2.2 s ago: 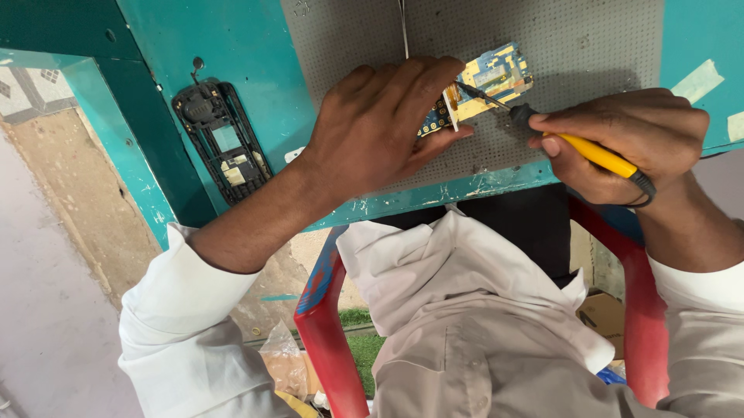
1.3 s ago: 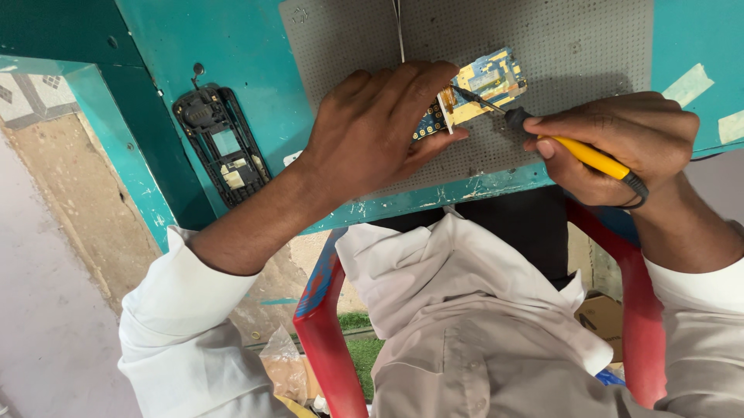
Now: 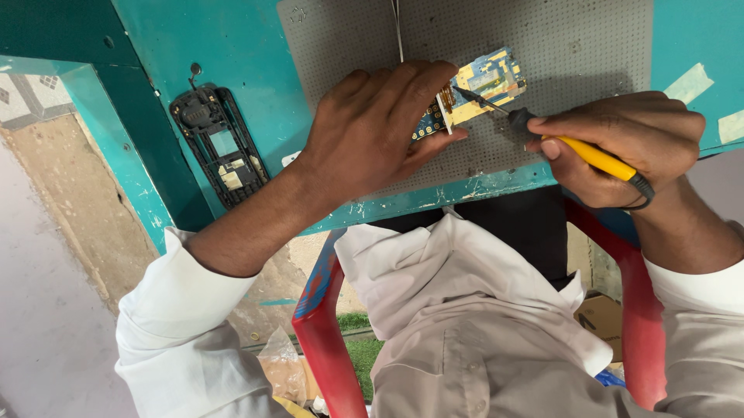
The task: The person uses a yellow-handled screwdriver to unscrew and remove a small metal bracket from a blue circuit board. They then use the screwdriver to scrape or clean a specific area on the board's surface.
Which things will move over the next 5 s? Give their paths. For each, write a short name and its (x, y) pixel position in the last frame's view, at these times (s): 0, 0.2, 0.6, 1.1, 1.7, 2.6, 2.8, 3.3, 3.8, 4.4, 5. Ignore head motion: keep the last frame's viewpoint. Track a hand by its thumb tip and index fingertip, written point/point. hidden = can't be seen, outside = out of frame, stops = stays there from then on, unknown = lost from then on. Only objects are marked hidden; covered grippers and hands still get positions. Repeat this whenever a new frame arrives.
small metal-backed display panel: (443, 111) (442, 112) (444, 110) (442, 109) (436, 109) (436, 109) (437, 107) (407, 80) (391, 89) (405, 84) (393, 70)
left hand: (460, 141)/(447, 67) (462, 141)/(447, 67) (460, 140)/(447, 68) (456, 141)/(441, 71) (452, 141)/(441, 70) (454, 141)/(441, 72) (453, 140)/(440, 70) (412, 113)/(390, 42) (382, 126)/(370, 57) (405, 110)/(390, 11) (435, 142)/(407, 75)

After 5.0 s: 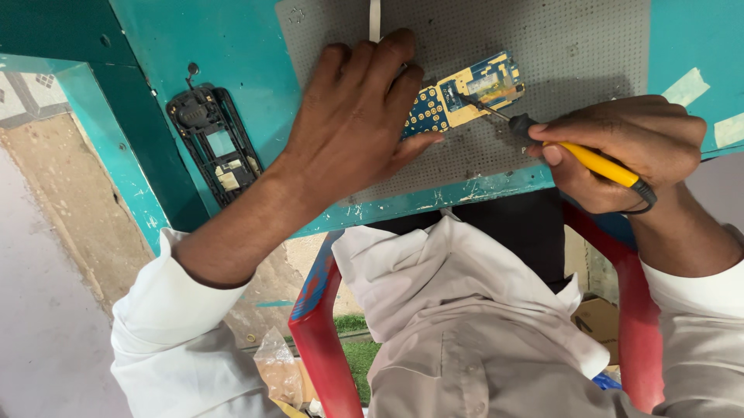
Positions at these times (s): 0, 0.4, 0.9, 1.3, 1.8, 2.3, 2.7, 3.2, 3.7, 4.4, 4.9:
left hand: (431, 143)/(403, 76) (432, 143)/(411, 88) (437, 148)/(406, 90) (442, 148)/(402, 98) (440, 149)/(400, 102) (437, 151)/(404, 97) (437, 150)/(404, 103) (437, 150)/(407, 99) (437, 150)/(401, 107) stops

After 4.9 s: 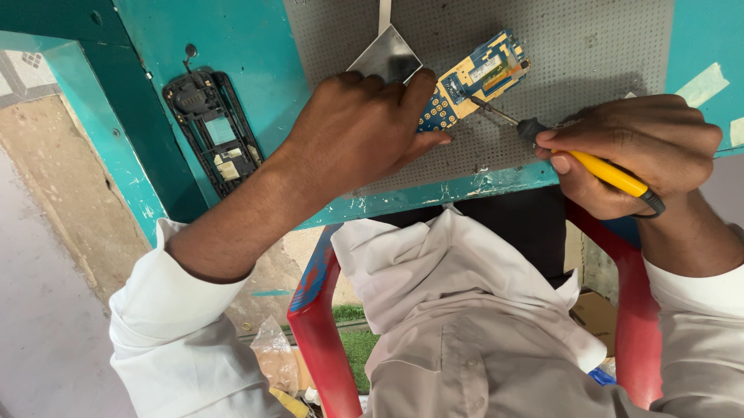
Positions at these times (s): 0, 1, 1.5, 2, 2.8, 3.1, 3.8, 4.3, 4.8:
yellow-handled soldering iron (screwdriver-like tool): (577, 156) (578, 153) (580, 152) (580, 153) (578, 153) (579, 151) (576, 150) (574, 149) (636, 126)
blue and gold circuit board: (464, 88) (465, 88) (465, 89) (464, 90) (465, 89) (464, 88) (463, 88) (462, 88) (494, 42)
left hand: (445, 144)/(407, 101) (445, 144)/(407, 100) (446, 144)/(408, 100) (445, 146)/(412, 96) (446, 144)/(416, 91) (445, 144)/(416, 90) (446, 145)/(415, 91) (445, 145)/(414, 92) (457, 115)/(442, 10)
right hand: (551, 143)/(554, 133) (551, 141)/(555, 130) (552, 140)/(558, 129) (548, 143)/(555, 132) (546, 141)/(555, 133) (545, 142)/(552, 132) (543, 141)/(555, 131) (543, 140)/(552, 128) (601, 126)/(605, 107)

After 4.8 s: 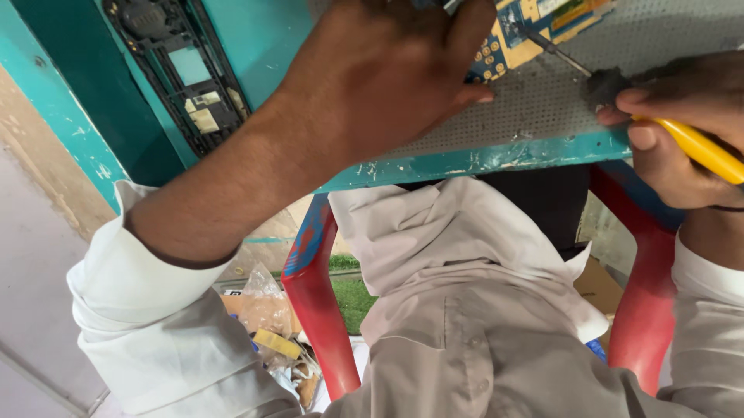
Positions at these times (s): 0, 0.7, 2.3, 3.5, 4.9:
yellow-handled soldering iron (screwdriver-like tool): (663, 122) (608, 140) (589, 137) (592, 141) (593, 143)
blue and gold circuit board: (523, 26) (488, 65) (481, 77) stops
left hand: (477, 104)/outside (459, 128)/(435, 66) (456, 137)/(427, 84) stops
right hand: (625, 121)/(630, 101) (575, 125)/(584, 117) (571, 119)/(569, 113) (572, 115)/(572, 115) (572, 124)/(573, 116)

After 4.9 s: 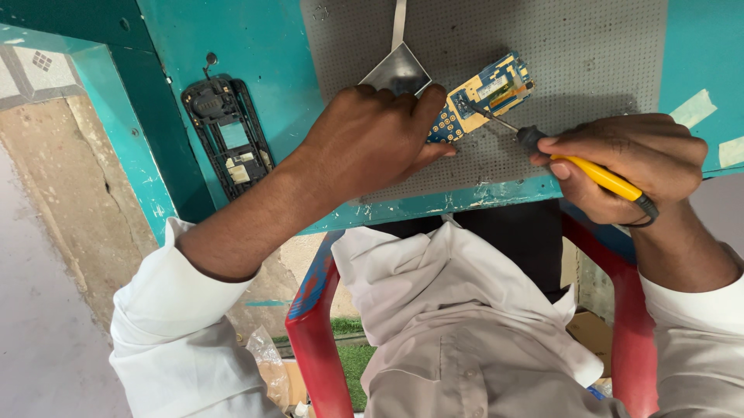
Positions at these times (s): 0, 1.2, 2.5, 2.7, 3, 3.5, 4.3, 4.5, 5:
yellow-handled soldering iron (screwdriver-like tool): (573, 161) (567, 152) (571, 159) (572, 159) (575, 160) (573, 149) (572, 174) stops
right hand: (554, 144)/(555, 138) (548, 141)/(547, 130) (550, 145)/(551, 140) (552, 146)/(554, 141) (552, 146)/(557, 141) (555, 145)/(557, 132) (553, 164)/(557, 153) (552, 166)/(560, 154) (547, 165)/(552, 155)

